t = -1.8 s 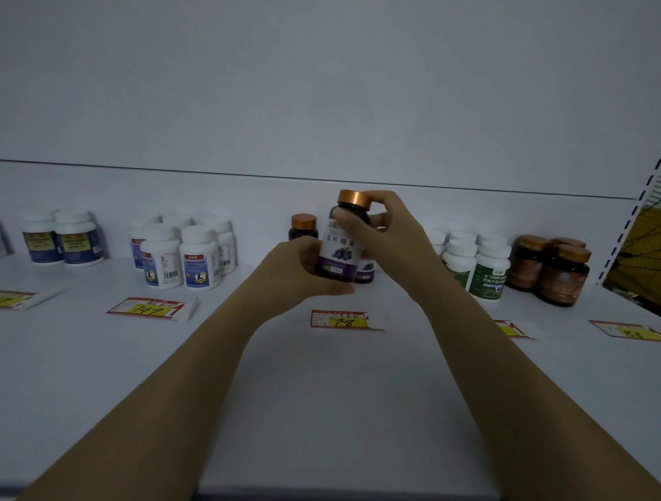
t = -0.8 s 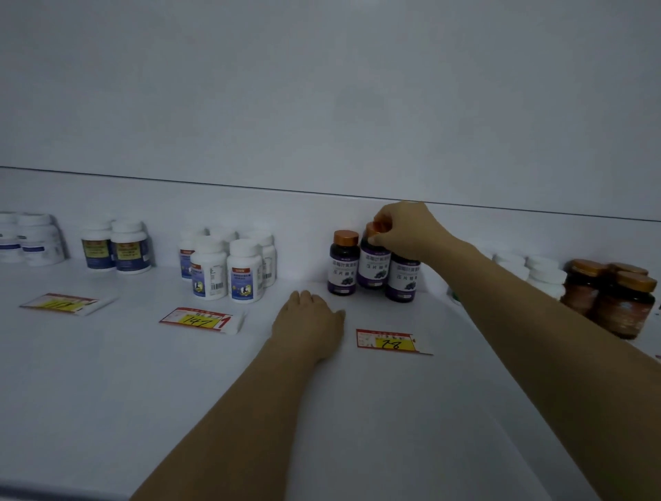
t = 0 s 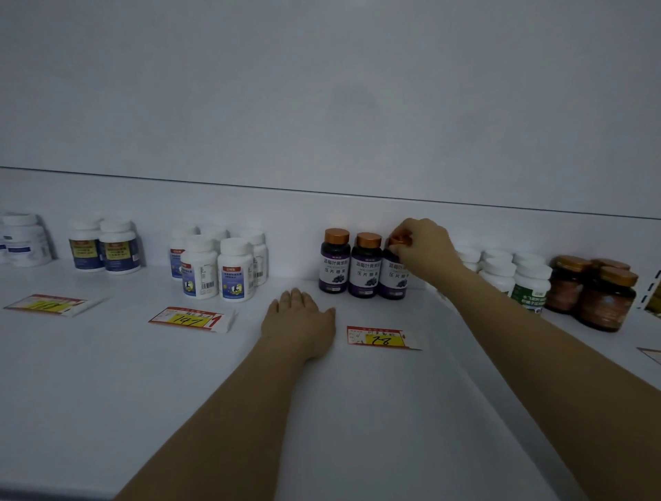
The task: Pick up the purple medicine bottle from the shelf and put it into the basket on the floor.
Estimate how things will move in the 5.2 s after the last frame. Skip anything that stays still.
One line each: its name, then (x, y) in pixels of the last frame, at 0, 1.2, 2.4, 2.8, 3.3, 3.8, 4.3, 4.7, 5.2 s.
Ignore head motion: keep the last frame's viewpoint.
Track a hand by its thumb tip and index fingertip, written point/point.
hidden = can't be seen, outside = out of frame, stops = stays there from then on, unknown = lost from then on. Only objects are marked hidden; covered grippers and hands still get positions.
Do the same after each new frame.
purple medicine bottle with orange cap: (393, 270) (396, 270) (400, 257) (398, 256) (381, 257) (361, 249) (394, 274) stops
left hand: (329, 306)/(303, 286) (406, 316)/(380, 276) (399, 304)/(395, 269) (404, 302)/(396, 269) (389, 301)/(380, 266) (364, 265)/(350, 225) (401, 265)/(399, 283) (404, 287)/(397, 287) (400, 315)/(393, 278)
right hand: (393, 243)/(395, 234) (401, 225)/(405, 233) (414, 224)/(398, 215) (408, 231)/(400, 221) (387, 246)/(390, 207) (358, 267)/(360, 215) (403, 234)/(392, 255) (402, 235)/(392, 248) (401, 235)/(406, 228)

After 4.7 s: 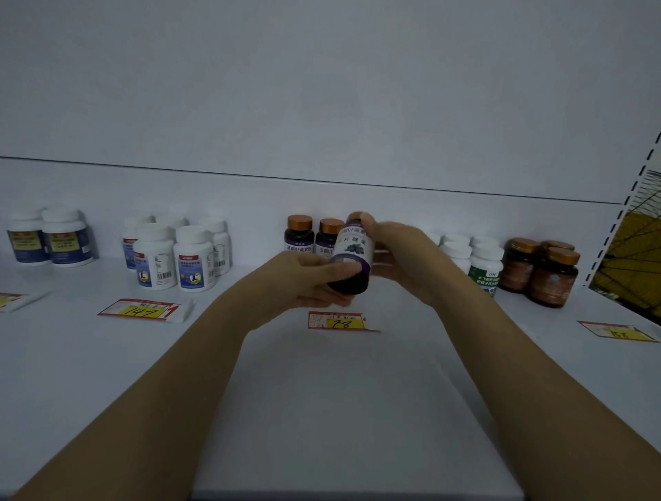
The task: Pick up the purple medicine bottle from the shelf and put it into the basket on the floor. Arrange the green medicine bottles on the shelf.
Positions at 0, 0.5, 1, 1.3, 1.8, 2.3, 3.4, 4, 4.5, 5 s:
purple medicine bottle with orange cap: (352, 254) (355, 256) (362, 245) (357, 253) stops
white medicine bottle with green label: (456, 259) (456, 259) (456, 259) (456, 259) (456, 259) (518, 274) (533, 255) (517, 259) (499, 253) (500, 241)
left hand: (358, 269)/(354, 271) (358, 298)/(352, 262) (296, 292)/(280, 271) (295, 295)/(277, 273) (294, 291)/(274, 281) (512, 329)/(443, 279) (485, 291)/(457, 266) (501, 293)/(476, 267) (461, 285)/(444, 244) (466, 271)/(449, 229)
right hand: (359, 219)/(352, 233) (357, 219)/(363, 212) (355, 226)/(358, 209) (352, 240)/(356, 219) (429, 242)/(419, 227) (466, 239)/(452, 222) (485, 219)/(475, 215) (479, 229)/(466, 222) (475, 257)/(471, 214) (477, 256)/(465, 212)

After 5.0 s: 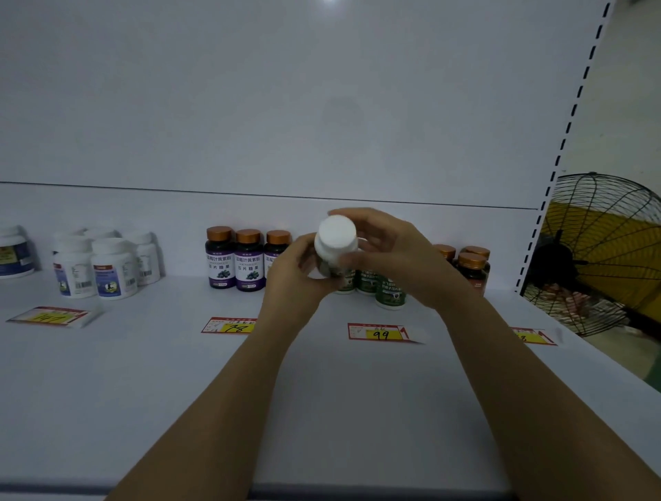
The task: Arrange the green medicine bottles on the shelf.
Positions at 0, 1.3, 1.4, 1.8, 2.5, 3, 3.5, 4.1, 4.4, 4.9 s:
white medicine bottle with green label: (336, 245) (350, 274) (359, 271) (360, 280) stops
white medicine bottle with green label: (391, 288) (391, 288) (391, 288) (391, 288) (392, 281) (368, 284) (365, 282) (362, 272) (365, 270) (355, 264)
left hand: (347, 276)/(331, 236) (362, 311)/(343, 279) (355, 310)/(337, 278) (346, 316)/(333, 297) (345, 317)/(334, 296) (386, 319)/(366, 290) (384, 318)/(364, 286) (382, 306)/(351, 278) (383, 302)/(356, 270) (381, 297)/(347, 268)
right hand: (338, 260)/(332, 220) (351, 244)/(352, 237) (353, 243)/(356, 235) (357, 256)/(363, 249) (388, 257)/(388, 247) (360, 245)/(365, 251) (364, 244)/(362, 254) (367, 244)/(360, 233) (363, 239)/(355, 231) (367, 238)/(353, 238)

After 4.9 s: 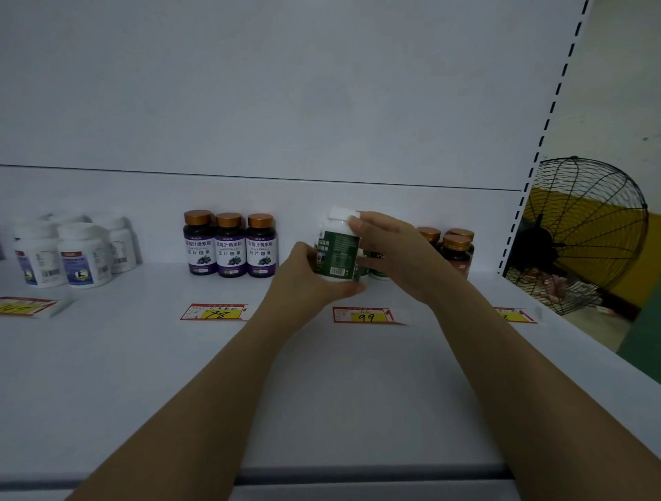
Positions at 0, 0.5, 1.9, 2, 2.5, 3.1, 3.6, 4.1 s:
white medicine bottle with green label: (339, 246) (350, 253) (348, 247) (353, 268) (355, 256) (351, 259) (383, 259) (373, 268)
left hand: (366, 279)/(331, 251) (365, 289)/(356, 264) (372, 269)/(355, 255) (369, 255)/(359, 272) (366, 297)/(355, 276) (357, 293)/(338, 258) (324, 299)/(311, 283) (326, 300)/(315, 278)
right hand: (351, 219)/(337, 220) (364, 226)/(348, 226) (347, 216)/(343, 228) (349, 229)/(348, 252) (357, 226)/(355, 231) (351, 232)/(355, 221) (385, 237)/(390, 221) (362, 215)/(361, 197)

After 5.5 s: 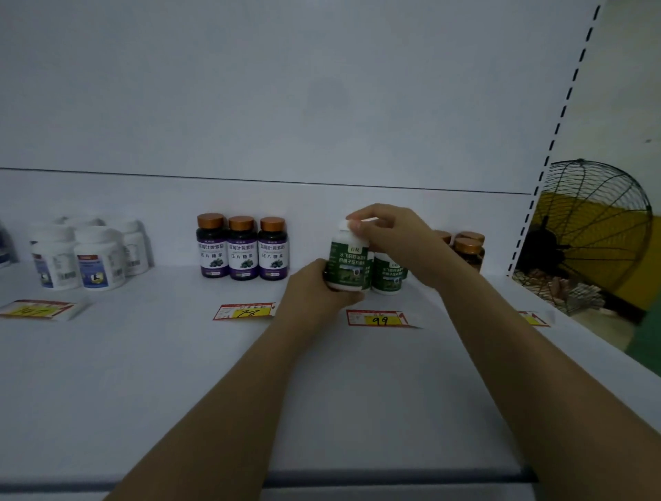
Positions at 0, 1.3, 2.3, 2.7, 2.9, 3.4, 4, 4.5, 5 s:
white medicine bottle with green label: (349, 256) (349, 258) (353, 249) (359, 257) (355, 258) (324, 254) (346, 260) stops
left hand: (366, 291)/(350, 270) (370, 286)/(336, 260) (368, 285)/(343, 257) (370, 291)/(347, 263) (362, 292)/(340, 265) (324, 260)/(314, 227) (357, 265)/(346, 273) (352, 254)/(350, 276) (359, 294)/(341, 271)
right hand: (349, 222)/(344, 226) (356, 221)/(352, 225) (358, 228)/(350, 208) (362, 229)/(358, 224) (356, 235)/(352, 220) (320, 270)/(324, 232) (345, 225)/(338, 243) (346, 225)/(346, 250) (338, 231)/(347, 230)

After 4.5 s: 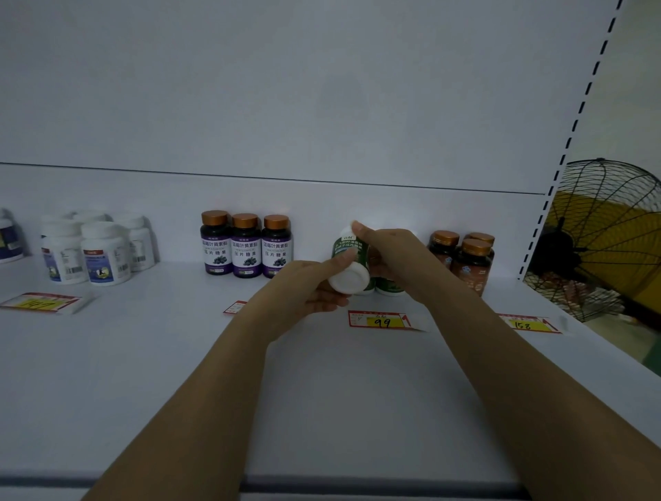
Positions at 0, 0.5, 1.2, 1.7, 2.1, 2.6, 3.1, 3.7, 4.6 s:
white medicine bottle with green label: (349, 262) (348, 265) (335, 247) (339, 243) stops
white medicine bottle with green label: hidden hidden hidden (373, 235) (373, 235) (370, 235) (373, 222) (355, 249) (367, 260)
left hand: (354, 253)/(352, 276) (361, 294)/(343, 270) (339, 289)/(337, 277) unknown
right hand: (349, 224)/(349, 249) (341, 230)/(351, 228) (334, 227)/(340, 216) (243, 295)/(265, 297) unknown

